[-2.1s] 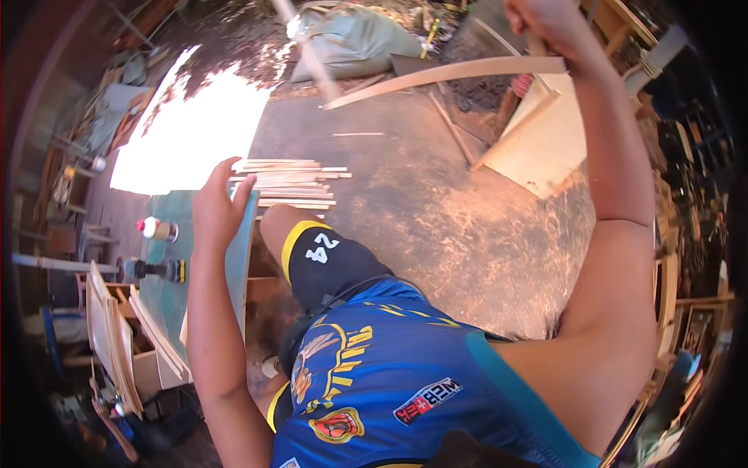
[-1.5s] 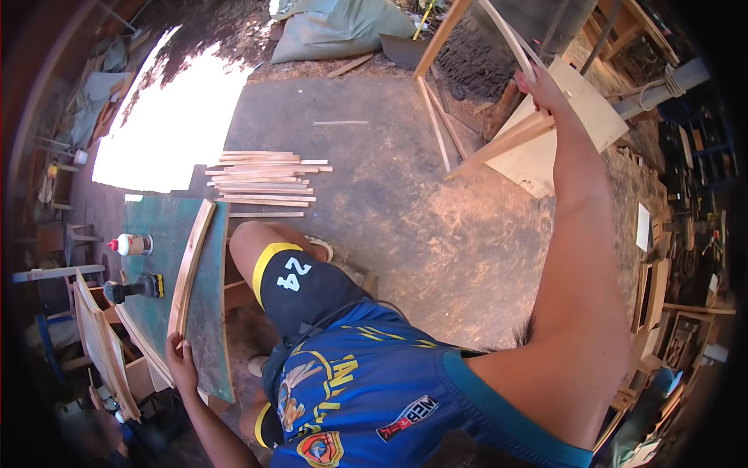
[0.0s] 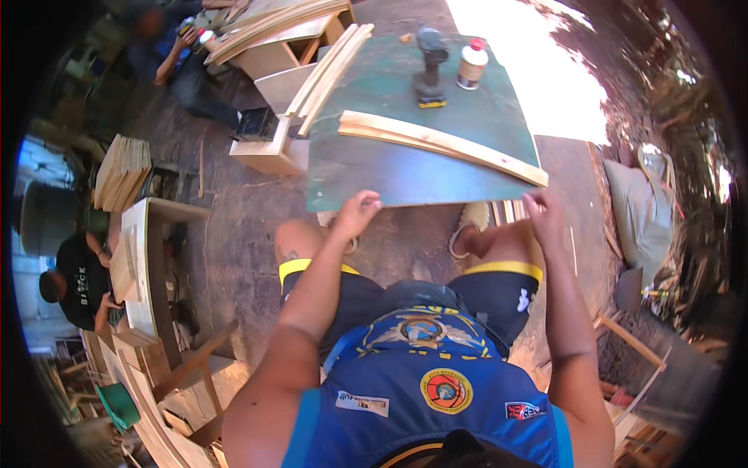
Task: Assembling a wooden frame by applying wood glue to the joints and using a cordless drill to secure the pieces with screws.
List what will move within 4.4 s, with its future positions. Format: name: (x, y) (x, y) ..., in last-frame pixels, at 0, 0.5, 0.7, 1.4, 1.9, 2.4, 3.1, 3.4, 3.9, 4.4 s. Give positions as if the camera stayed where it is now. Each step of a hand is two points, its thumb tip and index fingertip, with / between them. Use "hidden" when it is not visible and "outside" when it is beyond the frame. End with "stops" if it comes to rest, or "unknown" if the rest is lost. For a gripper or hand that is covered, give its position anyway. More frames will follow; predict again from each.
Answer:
flat wooden slat: (446, 140) (428, 159) (424, 156) (424, 146) stops
flat wooden slat: (438, 149) (438, 149) (438, 149) (438, 149) (431, 196) (423, 195) (425, 172) stops
wood glue bottle with red cap: (471, 66) (471, 66) (471, 66) (471, 66) (471, 66) (471, 66) (471, 66) (472, 66) (498, 164) (421, 192)
left hand: (380, 206)/(377, 197) (306, 160)/(304, 157) (302, 149)/(296, 143) (324, 161)/(320, 157) (259, 128)/(258, 127) (258, 129)/(259, 130) (271, 148)/(274, 151) (326, 208)/(328, 208) (389, 208)/(377, 217) (413, 202)/(415, 211)
right hand: (533, 208)/(536, 205) (435, 167)/(433, 147) (435, 163)/(431, 143) (425, 160)/(423, 133) (404, 195)/(405, 170) (407, 198)/(407, 175) (432, 143)/(436, 135) (463, 65)/(485, 55) (485, 175)/(513, 151) (439, 240)/(443, 189)

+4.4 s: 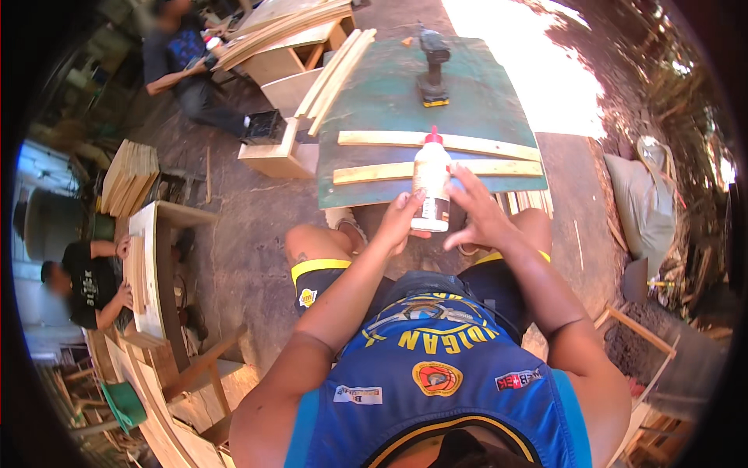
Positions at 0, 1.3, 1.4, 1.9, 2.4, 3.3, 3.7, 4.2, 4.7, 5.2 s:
wood glue bottle with red cap: (431, 184) (589, 148) (618, 164) (513, 120) (530, 110) (554, 328) (572, 294) (552, 54) (485, 118) (465, 93)
thin square wooden stick: hidden (250, 111) (230, 129) (343, 238) (338, 240) (314, 190) (317, 188) (301, 194) (308, 204) (337, 187)
left hand: (424, 193)/(426, 204) (215, 110)/(201, 132) (208, 137)/(194, 155) (369, 247)/(324, 245) (362, 255)/(317, 247) (339, 201)/(297, 205) (345, 200)/(302, 202) (323, 200)/(277, 202) (313, 208)/(288, 211) (343, 192)/(314, 190)
right hand: (450, 229)/(452, 179) (624, 206)/(626, 115) (656, 234)/(649, 106) (619, 102)/(508, 30) (673, 142)/(580, 18) unknown

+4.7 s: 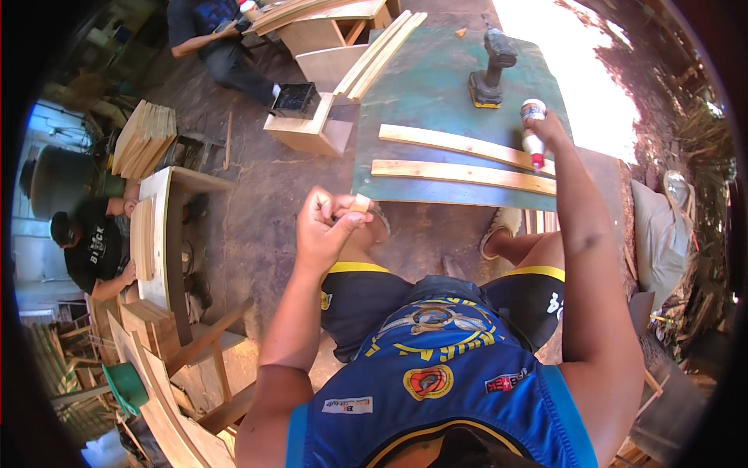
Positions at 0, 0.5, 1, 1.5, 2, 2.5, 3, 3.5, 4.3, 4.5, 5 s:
flat wooden slat: (470, 146) (470, 146) (470, 146) (470, 146) (470, 146) (470, 146) (470, 146) (450, 143) (423, 140) (423, 141) (397, 138)
wood glue bottle with red cap: (534, 131) (521, 101) (547, 109) (539, 99) stops
thin square wooden stick: (354, 206) (387, 189) (383, 216) (373, 210) (372, 196) (349, 252) (348, 263) (340, 251) (310, 178) (324, 166) (341, 154)
left hand: (360, 212)/(330, 210) (393, 196)/(360, 189) (385, 223)/(354, 216) (378, 215)/(345, 211) (377, 201)/(345, 197) (398, 224)/(366, 203) (406, 226)/(372, 205) (387, 206)/(346, 168) (360, 156)/(347, 156) (368, 143)/(356, 146) (385, 139)/(380, 133)
right hand: (527, 122)/(538, 111) (514, 111)/(523, 90) (474, 145)/(480, 131) (545, 121)/(551, 99) (534, 111)/(529, 98) (381, 197)/(378, 195) (378, 210)/(377, 204) (373, 159)/(372, 159) (402, 126)/(402, 127) stops

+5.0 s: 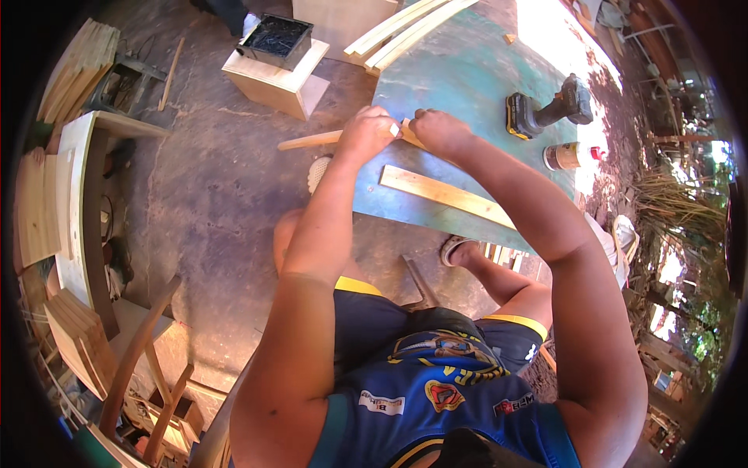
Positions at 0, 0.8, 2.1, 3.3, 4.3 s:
flat wooden slat: (414, 137) (408, 133) (488, 172) stops
black and yellow cordless drill: (549, 110) (549, 110) (502, 145) (496, 121) (496, 126)
right hand: (425, 133)/(422, 131) (416, 134)/(419, 127) (487, 154)/(483, 136) (478, 130)/(480, 128) (474, 133)/(477, 133)

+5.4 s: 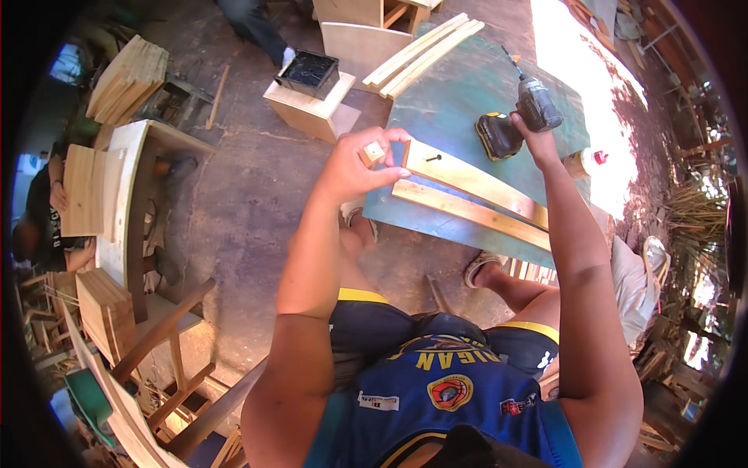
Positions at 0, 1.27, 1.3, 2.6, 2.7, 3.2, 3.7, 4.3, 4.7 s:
black and yellow cordless drill: (522, 117) (585, 195) stops
thin square wooden stick: (370, 156) (439, 291) (439, 290) (449, 293) (451, 295) (452, 308) (446, 300) (435, 286) (428, 280)
left hand: (402, 176)/(385, 163) (472, 301)/(482, 265) (472, 300)/(481, 264) (482, 307)/(488, 270) (484, 310)/(490, 271) (487, 323)/(493, 282) (483, 313)/(492, 278) (470, 301)/(474, 271) (460, 292)/(455, 276)
right hand: (513, 118)/(516, 109) (452, 397)/(480, 349) (452, 399)/(481, 350) (472, 410)/(496, 334) (482, 416)/(508, 338) unknown

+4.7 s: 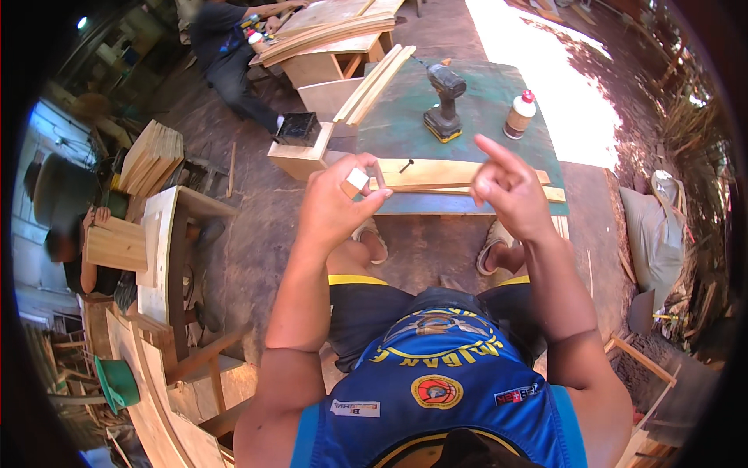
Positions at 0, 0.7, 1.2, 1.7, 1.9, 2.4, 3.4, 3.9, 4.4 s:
flat wooden slat: (453, 173) (440, 173) (445, 132) (403, 144) (401, 143) (391, 131) (399, 55) (372, 58) (369, 59)
thin square wooden stick: (353, 185) (312, 215) (315, 159) (344, 164) (353, 159) (366, 142) hidden hidden hidden
black screw: (406, 166) (393, 161) (381, 142) (356, 107) (355, 107) (363, 104) (345, 44) (319, 43) (317, 49)
left hand: (383, 192)/(371, 178) (376, 189)/(361, 156) (367, 171)/(329, 158) (389, 170)/(363, 149) (392, 169)/(367, 147) (395, 149)/(362, 123) (419, 67)/(394, 50) (297, 71)/(321, 30) (322, 61)/(329, 44)
right hand: (480, 187)/(473, 150) (436, 197)/(431, 147) (389, 122)/(361, 68) (389, 145)/(348, 97) (389, 151)/(352, 105) (396, 145)/(366, 94) (393, 79)/(358, 28) (367, 79)/(343, 34) (378, 98)/(342, 39)

